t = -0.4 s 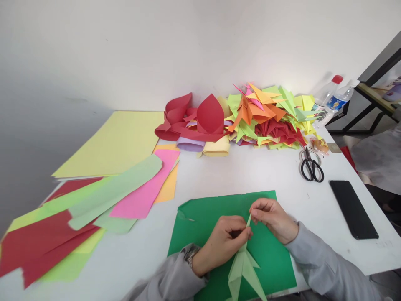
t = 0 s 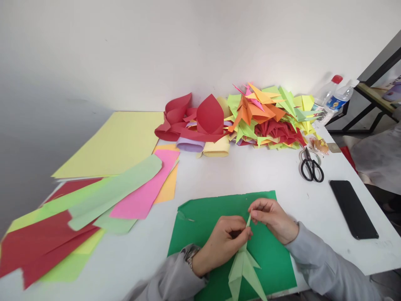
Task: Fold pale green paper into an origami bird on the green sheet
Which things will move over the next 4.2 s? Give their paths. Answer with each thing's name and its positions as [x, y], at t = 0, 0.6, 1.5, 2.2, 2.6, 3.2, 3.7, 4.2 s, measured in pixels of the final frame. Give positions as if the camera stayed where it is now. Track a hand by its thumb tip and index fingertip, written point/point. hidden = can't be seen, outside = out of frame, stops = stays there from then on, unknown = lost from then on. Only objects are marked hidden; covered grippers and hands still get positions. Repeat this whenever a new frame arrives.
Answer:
pale green origami bird: [242, 262] [242, 262] [242, 261] [242, 245] [244, 243] [244, 239] [244, 244] [244, 247]
left hand: [251, 227]/[249, 246] [250, 226]/[250, 244] [250, 227]/[250, 244] [243, 209]/[239, 228] [244, 211]/[243, 227] [246, 211]/[250, 217] [248, 215]/[243, 234] [245, 211]/[241, 227]
right hand: [249, 213]/[249, 212] [250, 212]/[252, 213] [254, 204]/[253, 209] [242, 229]/[246, 229] [240, 231]/[250, 234] [244, 228]/[250, 231] [243, 233]/[251, 233] [240, 241]/[250, 242]

